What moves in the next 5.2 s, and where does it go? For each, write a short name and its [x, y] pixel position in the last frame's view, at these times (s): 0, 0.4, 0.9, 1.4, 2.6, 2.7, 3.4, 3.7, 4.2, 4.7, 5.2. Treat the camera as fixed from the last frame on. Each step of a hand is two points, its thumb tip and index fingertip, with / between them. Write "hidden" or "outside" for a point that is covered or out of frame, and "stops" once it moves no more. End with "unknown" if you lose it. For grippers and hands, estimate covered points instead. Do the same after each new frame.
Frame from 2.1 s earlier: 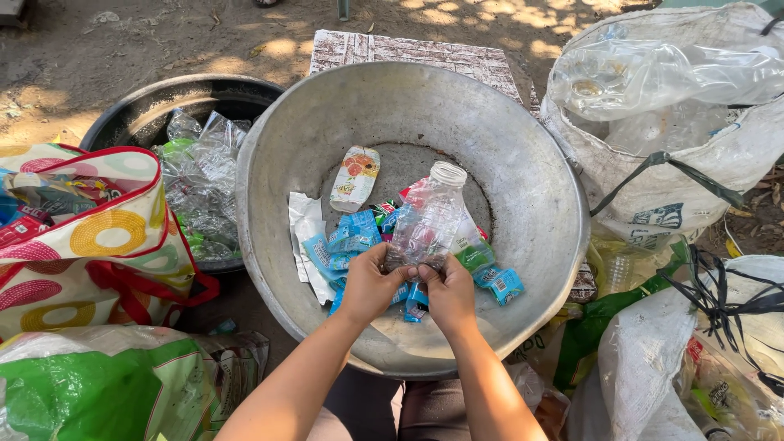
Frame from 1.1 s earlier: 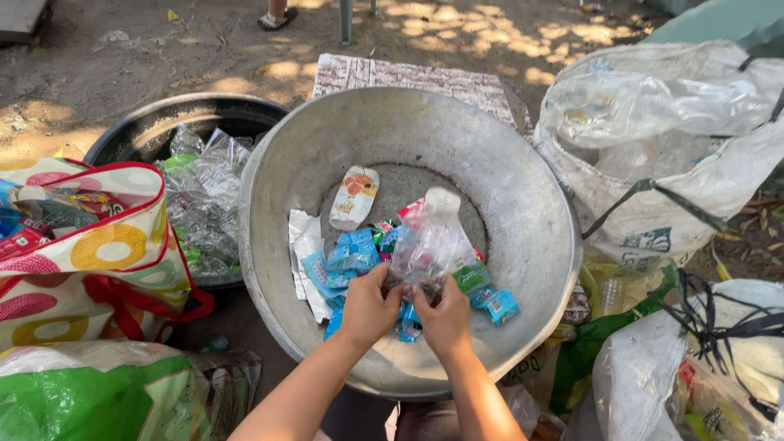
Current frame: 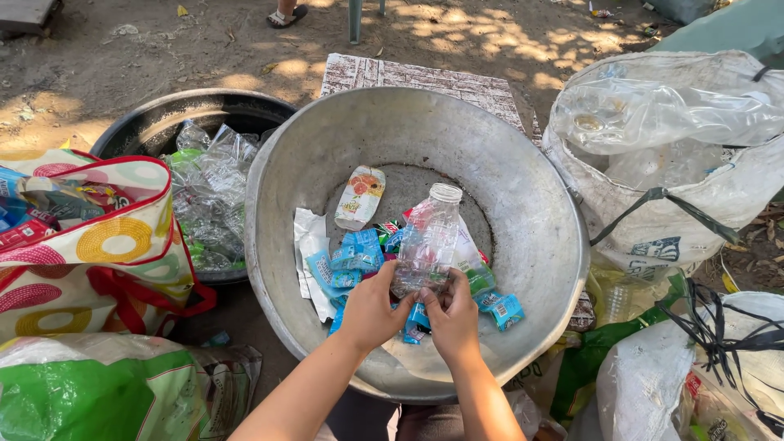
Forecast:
clear plastic bottle with yellow neck ring: hidden hidden hidden hidden hidden hidden hidden hidden hidden [782, 406] [440, 267]
red bottle label: hidden hidden hidden hidden hidden hidden hidden hidden hidden outside [441, 258]
left hand: [412, 297]/[397, 263] [416, 291]/[397, 263] [417, 291]/[398, 264] [406, 296]/[396, 264] [398, 331]/[399, 307] [406, 343]/[409, 315] [517, 377]/[538, 343] [695, 427]/[732, 388] [672, 418]/[690, 378] [645, 414]/[654, 397] [429, 298]/[415, 278]
right hand: [425, 292]/[440, 271] [426, 288]/[441, 270] [426, 288]/[441, 270] [433, 297]/[442, 276] [427, 336]/[431, 307] [441, 338]/[446, 310] [561, 364]/[571, 344] [747, 417]/[765, 410] [709, 387]/[703, 382] outside [474, 310]/[474, 305]

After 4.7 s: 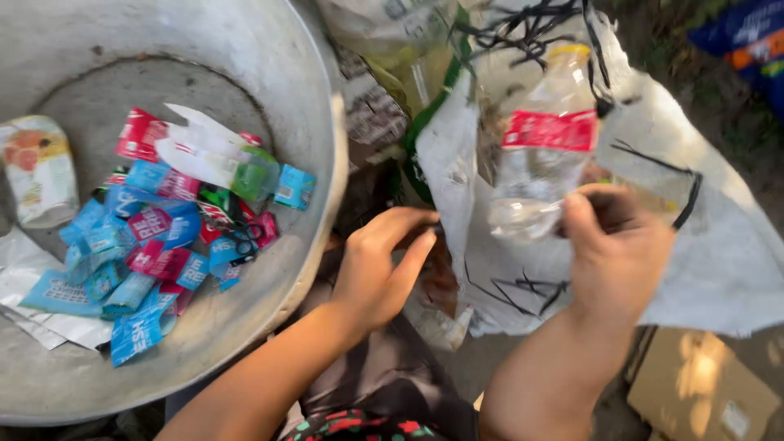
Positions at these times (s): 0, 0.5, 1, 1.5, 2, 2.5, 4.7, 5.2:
clear plastic bottle with yellow neck ring: [548, 145] [163, 209] [137, 224] [124, 219] [129, 215] [127, 237] [125, 216] [133, 211]
black-handled scissors: [238, 233] [247, 218] [255, 205] [281, 183] [195, 270] [238, 263] [233, 222] [233, 222]
red bottle label: [550, 131] [154, 197] [127, 215] [114, 212] [120, 208] [107, 219] [114, 207] [124, 203]
left hand: [428, 239]/[432, 215] [178, 252]/[161, 235] [140, 255]/[139, 244] [132, 253]/[131, 241] [130, 250]/[122, 237] [121, 265]/[107, 248] [121, 246]/[112, 230] [135, 244]/[126, 230]
right hand: [572, 203]/[574, 198] [233, 233]/[236, 225] [271, 225]/[283, 216] [301, 191]/[299, 183] [210, 298]/[214, 299] [273, 319]/[261, 299] unknown

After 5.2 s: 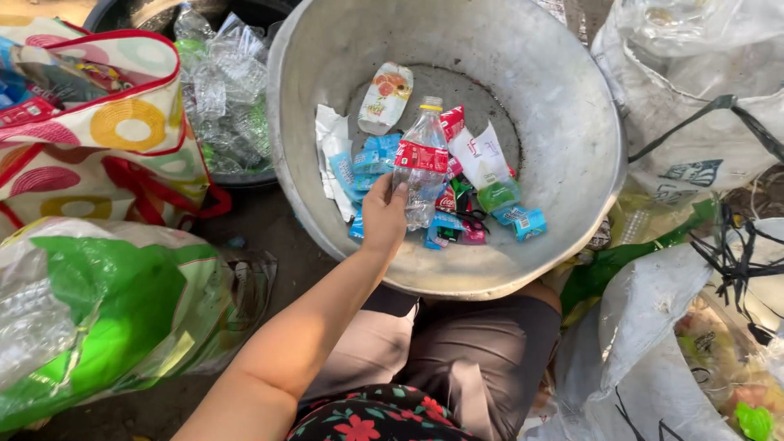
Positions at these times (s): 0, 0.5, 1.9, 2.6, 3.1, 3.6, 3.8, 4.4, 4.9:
clear plastic bottle with yellow neck ring: [420, 165] [420, 167] [418, 158] [424, 158] [429, 158] [434, 158] [438, 160] stops
black-handled scissors: [469, 217] [469, 217] [525, 192] [434, 219] [438, 218] [443, 215] stops
red bottle label: [421, 157] [420, 160] [418, 149] [424, 150] [429, 152] [435, 152] [438, 154] stops
left hand: [405, 185]/[402, 172] [402, 188]/[404, 172] [404, 177]/[399, 156] [407, 182]/[403, 158] [413, 183]/[409, 159] [417, 183]/[414, 160] stops

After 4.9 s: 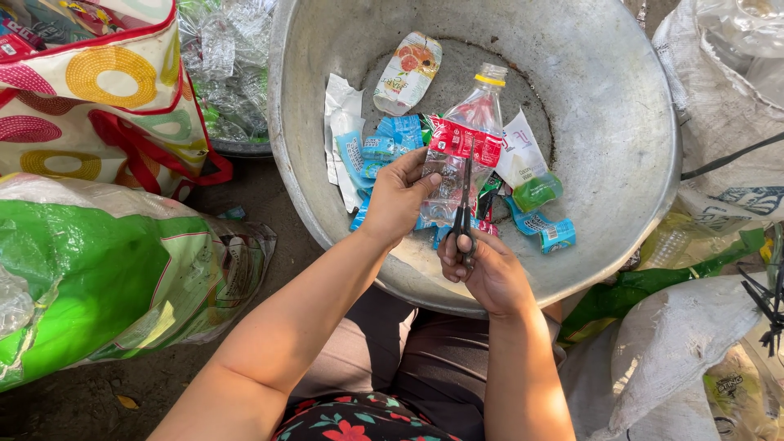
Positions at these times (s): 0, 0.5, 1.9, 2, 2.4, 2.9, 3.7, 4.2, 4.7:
clear plastic bottle with yellow neck ring: [464, 149] [467, 151] [468, 153] [468, 153] [465, 157] [469, 156] [471, 156] [475, 168] [469, 160]
black-handled scissors: [464, 205] [467, 205] [469, 206] [469, 206] [466, 211] [471, 208] [473, 208] [485, 201] [483, 202]
red bottle label: [466, 143] [468, 146] [469, 149] [469, 150] [466, 152] [470, 152] [472, 153] [476, 165] [469, 156]
left hand: [439, 174]/[438, 146] [442, 178]/[441, 149] [443, 183]/[444, 153] [443, 183]/[444, 152] [440, 183]/[438, 154] [438, 176]/[439, 122] [438, 180]/[439, 128] [440, 188]/[447, 138] [435, 183]/[438, 131]

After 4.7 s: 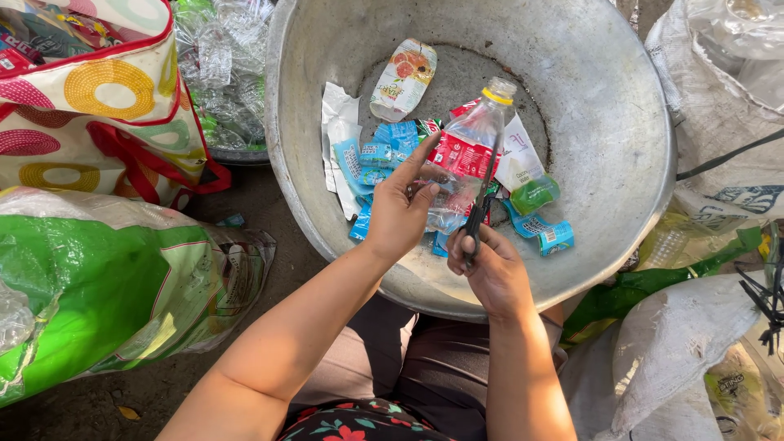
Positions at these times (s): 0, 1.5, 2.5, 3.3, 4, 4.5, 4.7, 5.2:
clear plastic bottle with yellow neck ring: [464, 160] [464, 175] [481, 191] [449, 185] [447, 184] [448, 181] [448, 184] [438, 175]
black-handled scissors: [479, 202] hidden hidden hidden [466, 228] stops
red bottle label: [464, 157] [463, 166] [451, 189] [462, 187] [462, 189] [459, 195] [461, 196] [462, 185]
left hand: [431, 185]/[433, 132] [434, 180]/[435, 157] [444, 198]/[436, 192] [437, 177]/[432, 153] [431, 177]/[425, 150] [426, 186]/[423, 157] [437, 194]/[431, 167] [431, 191]/[420, 163]
right hand: [466, 236]/[460, 248] [481, 175]/[496, 173] [485, 181]/[478, 171] [488, 178]/[475, 170] [471, 186]/[473, 182] [461, 194]/[469, 193] [464, 193]/[472, 195] [469, 190]/[474, 188]

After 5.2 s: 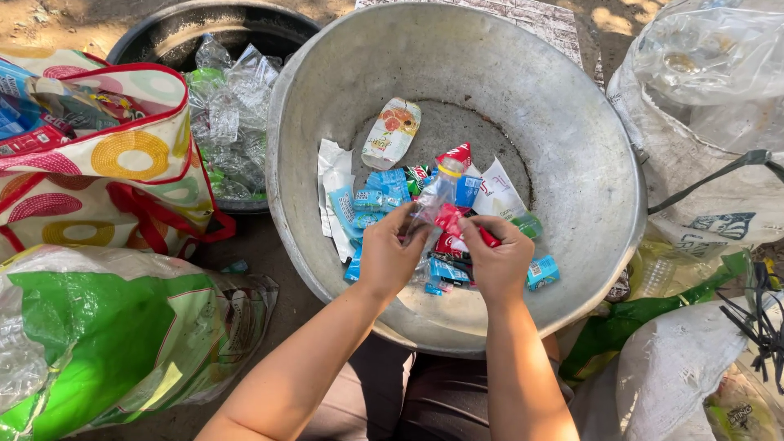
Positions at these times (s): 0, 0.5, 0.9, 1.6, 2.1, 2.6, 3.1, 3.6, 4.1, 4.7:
clear plastic bottle with yellow neck ring: [434, 214] [433, 218] [442, 228] [444, 247] [429, 230] [437, 230] [435, 230] [435, 233] [455, 220] [454, 211]
red bottle label: [457, 222] [475, 203] hidden hidden hidden hidden hidden hidden hidden hidden
left hand: [428, 229]/[416, 204] [426, 222]/[409, 201] [431, 228]/[421, 207] [437, 230]/[439, 235] [417, 213]/[421, 213] [437, 236]/[427, 235] [437, 234]/[423, 239] [431, 227]/[415, 246] [439, 248]/[434, 241] [449, 259]/[435, 225]
right hand: [464, 225]/[468, 223] [492, 209]/[496, 202] [473, 211]/[476, 202] [450, 227]/[453, 236] [438, 240]/[444, 239] [443, 240]/[450, 243] [441, 235]/[449, 241] [436, 235]/[447, 248] [456, 222]/[462, 237] [454, 234]/[460, 239]

